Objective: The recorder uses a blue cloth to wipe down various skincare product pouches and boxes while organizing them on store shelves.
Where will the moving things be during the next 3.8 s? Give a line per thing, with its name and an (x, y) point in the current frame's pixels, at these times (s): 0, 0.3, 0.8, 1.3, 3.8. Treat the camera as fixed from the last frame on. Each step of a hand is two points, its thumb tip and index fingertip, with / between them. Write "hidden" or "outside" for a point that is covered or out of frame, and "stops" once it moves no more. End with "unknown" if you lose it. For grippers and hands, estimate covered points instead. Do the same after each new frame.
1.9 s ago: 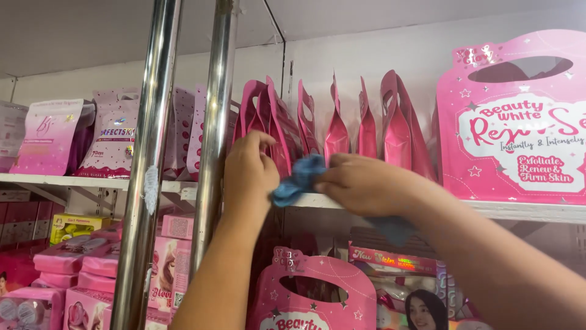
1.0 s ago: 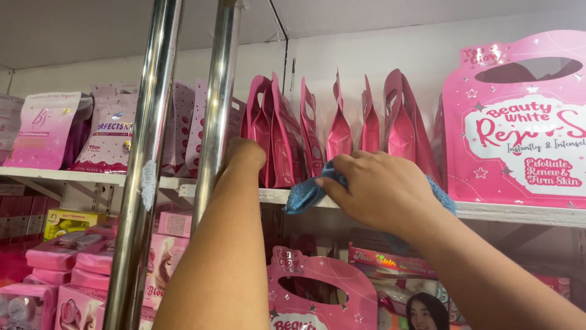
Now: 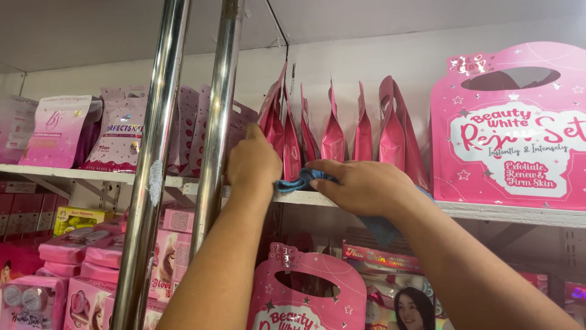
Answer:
blue cloth: (307, 181) (375, 213) (302, 212) (369, 208) (392, 323)
pink Rejuv Set pouch: (272, 119) (268, 96) (213, 97) (201, 115) outside
left hand: (267, 148)/(248, 130) (271, 134)/(247, 117) (221, 126)/(189, 94) (208, 154)/(187, 138) outside
right hand: (317, 183)/(319, 166) (320, 180)/(322, 181) (248, 184)/(239, 181) (317, 184)/(299, 176) outside/(493, 311)

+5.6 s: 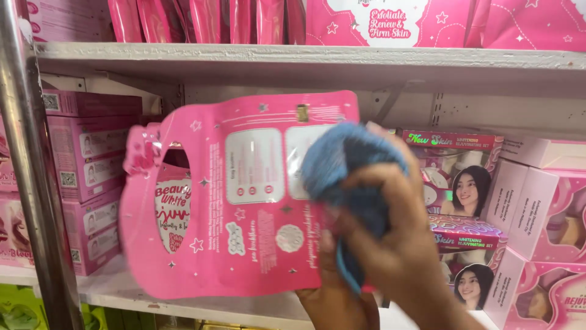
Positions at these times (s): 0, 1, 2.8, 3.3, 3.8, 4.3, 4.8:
blue cloth: (350, 174) (451, 94) (285, 184) (341, 130) (379, 126) (294, 163) (361, 124)
pink Rejuv Set pouch: hidden (324, 197) hidden hidden (305, 178) (277, 122) (225, 124)
right hand: (332, 213)/(353, 184) (439, 118)/(452, 85) (285, 224)/(267, 186) (331, 145)/(335, 111) (367, 130)/(359, 115) (279, 200)/(271, 155) (336, 130)/(343, 97)

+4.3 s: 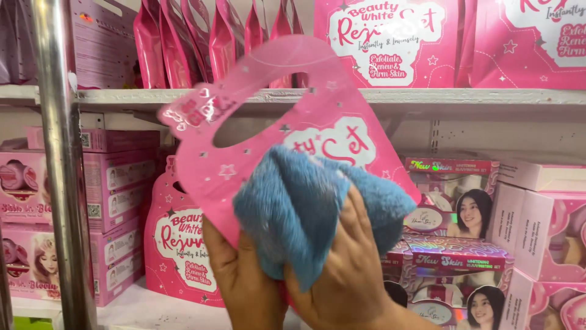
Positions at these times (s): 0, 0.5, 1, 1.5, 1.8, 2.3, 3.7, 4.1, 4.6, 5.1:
blue cloth: (307, 206) (374, 161) (338, 211) (326, 185) (341, 81) (256, 8) (295, 90) (301, 85) (159, 58) (169, 80)
pink Rejuv Set pouch: (288, 160) (229, 156) (246, 143) (170, 142) hidden hidden outside (73, 19) (65, 7) (62, 19)
left hand: (253, 220)/(234, 188) (208, 211)/(182, 188) (209, 203)/(181, 189) (271, 217)/(143, 207) (209, 198)/(75, 146) (48, 62)/outside (103, 30)/(96, 2) (104, 50)/(89, 25) (93, 25)/(107, 49) (125, 66)/(122, 56)
right hand: (292, 245)/(283, 199) (349, 167)/(355, 133) (315, 214)/(330, 186) (316, 189)/(309, 167) (317, 90)/(312, 75) (265, 46)/outside (175, 83)/(214, 66) (204, 85)/(228, 79) (185, 54)/(180, 34) (164, 94)/(181, 62)

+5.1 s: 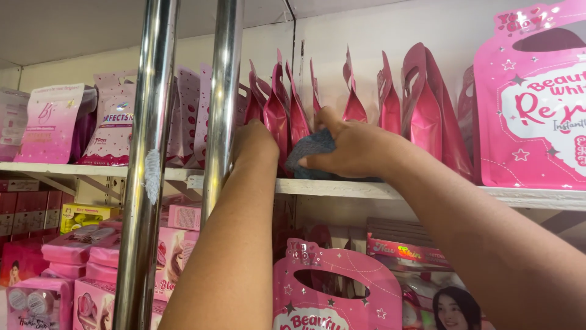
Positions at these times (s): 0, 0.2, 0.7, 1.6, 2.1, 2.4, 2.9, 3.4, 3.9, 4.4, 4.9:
blue cloth: (309, 152) (309, 156) (308, 159) (317, 156) (317, 154) (313, 161) (312, 158) (311, 153) (401, 136) (401, 305) outside
pink Rejuv Set pouch: (276, 115) (276, 115) (276, 115) (276, 115) (265, 103) (276, 107) (273, 88) (251, 88) hidden hidden hidden
left hand: (258, 135)/(255, 126) (268, 134)/(255, 114) (280, 166)/(267, 157) (276, 154)/(267, 155) (274, 148)/(265, 140) (286, 144)/(276, 141) (283, 130)/(278, 119) (275, 133)/(213, 73) (253, 249)/(85, 256) unknown
right hand: (306, 168)/(320, 133) (318, 158)/(317, 132) (315, 168)/(328, 155) (330, 162)/(341, 151) (329, 163)/(343, 149) (328, 165)/(330, 149) (328, 161)/(325, 142) (327, 164)/(317, 136) (409, 179)/(407, 143) outside/(398, 316) outside

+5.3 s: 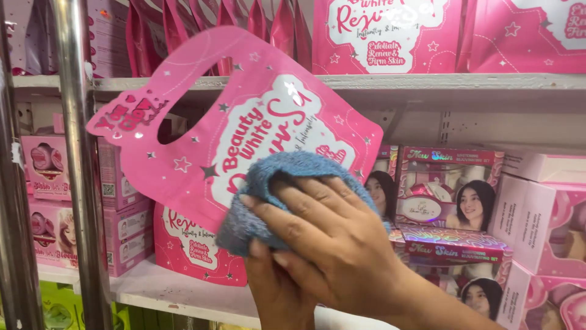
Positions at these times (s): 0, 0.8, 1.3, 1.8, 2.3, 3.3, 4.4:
blue cloth: (284, 183) (392, 140) (386, 178) (376, 203) (426, 142) (457, 130) (447, 179)
pink Rejuv Set pouch: (256, 147) (285, 189) (269, 183) (251, 181) (284, 181) (315, 172) (259, 151)
left hand: (271, 239)/(265, 198) (320, 248)/(331, 217) (329, 238)/(333, 209) (331, 231)/(328, 196) (294, 247)/(311, 214) (280, 210)/(218, 177) (247, 189)/(164, 167)
right hand: (279, 237)/(266, 177) (388, 163)/(392, 111) (395, 200)/(402, 152) (400, 221)/(402, 178) (432, 144)/(440, 113) (461, 119)/(468, 84) (433, 120)/(442, 86)

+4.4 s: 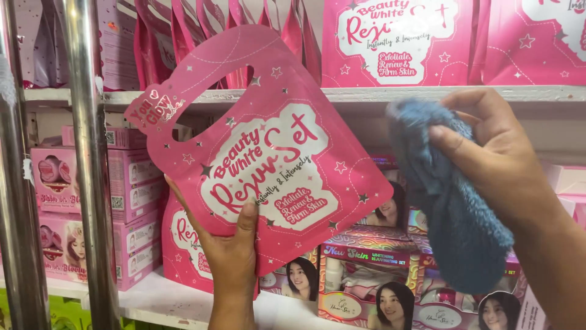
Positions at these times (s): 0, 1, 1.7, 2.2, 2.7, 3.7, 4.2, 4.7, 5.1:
blue cloth: (449, 192) (428, 198) (359, 148) (349, 118) (358, 105) (320, 211) (353, 212) (340, 204) (310, 210)
pink Rejuv Set pouch: (266, 165) (309, 166) (276, 174) (262, 161) (266, 165) (234, 134) (262, 147) (246, 149) (243, 142)
left hand: (253, 201)/(175, 181) (281, 196)/(229, 163) (266, 202)/(196, 175) (255, 200)/(167, 177) (258, 210)/(165, 187) (242, 180)/(172, 204) (237, 195)/(198, 199) (219, 193)/(178, 193) (214, 181)/(174, 176)
right hand: (433, 135)/(441, 103) (392, 187)/(393, 143) (348, 173)/(348, 130) (343, 164)/(343, 86) (343, 161)/(351, 55) (325, 199)/(306, 178) (342, 133)/(288, 133) (337, 136)/(306, 133) (308, 137)/(275, 137)

